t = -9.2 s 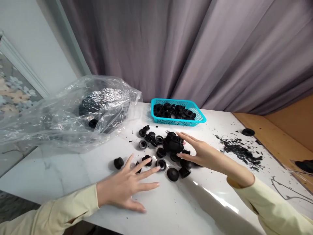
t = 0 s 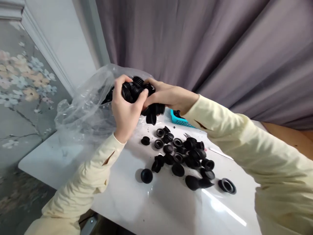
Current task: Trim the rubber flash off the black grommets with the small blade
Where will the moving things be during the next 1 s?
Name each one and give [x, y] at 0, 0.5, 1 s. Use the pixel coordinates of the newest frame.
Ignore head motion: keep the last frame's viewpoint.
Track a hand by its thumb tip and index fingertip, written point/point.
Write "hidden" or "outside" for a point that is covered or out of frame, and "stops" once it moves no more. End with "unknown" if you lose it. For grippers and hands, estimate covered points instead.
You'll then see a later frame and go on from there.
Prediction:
handful of black grommets: [139, 97] [180, 121] [171, 127]
left hand: [143, 92]/[134, 84] [182, 123]/[174, 116] [163, 131]/[166, 117]
right hand: [140, 107]/[139, 89] [181, 129]/[179, 113] [179, 130]/[173, 123]

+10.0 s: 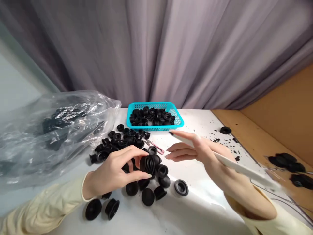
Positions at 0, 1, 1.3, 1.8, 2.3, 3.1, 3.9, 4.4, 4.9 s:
black ribbed grommet: [146, 164] [158, 157] [154, 156] [151, 153] [150, 155] [145, 156] [146, 156] [145, 151] [145, 153]
blade with white wrapped handle: [227, 162] [194, 155] [205, 139] [171, 149] [170, 152] [196, 141] [183, 158] [178, 158] [177, 161]
pink-handled snips: [154, 146] [154, 146] [154, 146] [154, 146] [160, 145] [179, 137] [166, 146] [161, 147] [159, 153]
left hand: [148, 173]/[149, 158] [158, 163]/[160, 154] [155, 159]/[155, 153] [152, 146]/[160, 151] [152, 146]/[161, 158] [150, 154]/[156, 159] [150, 153]/[155, 155] [150, 150]/[155, 152] [148, 151]/[155, 153]
right hand: [191, 137]/[171, 134] [163, 155]/[180, 153] [180, 126]/[166, 139] [165, 148]/[170, 152] [171, 150]/[166, 151] [179, 142]/[177, 146] [164, 145]/[157, 146] [158, 148]/[155, 146] [157, 153]/[156, 149]

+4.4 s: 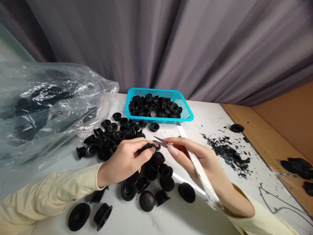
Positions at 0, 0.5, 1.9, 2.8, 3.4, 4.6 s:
black ribbed grommet: [147, 149] [147, 152] [148, 154] [149, 151] [149, 152] [155, 151]
blade with white wrapped handle: [197, 164] [195, 169] [195, 175] [205, 174] [204, 175] [180, 150]
pink-handled snips: [166, 144] [162, 149] [163, 151] hidden [166, 150] [173, 146]
left hand: [154, 148]/[159, 151] [152, 150]/[161, 153] [153, 153]/[165, 150] [153, 150]/[163, 152] [153, 151]/[164, 149] [165, 163]/[156, 149]
right hand: [167, 147]/[161, 144] [165, 154]/[163, 148] [170, 160]/[165, 152] [174, 158]/[169, 148] [173, 160]/[167, 149] [174, 149]/[179, 155]

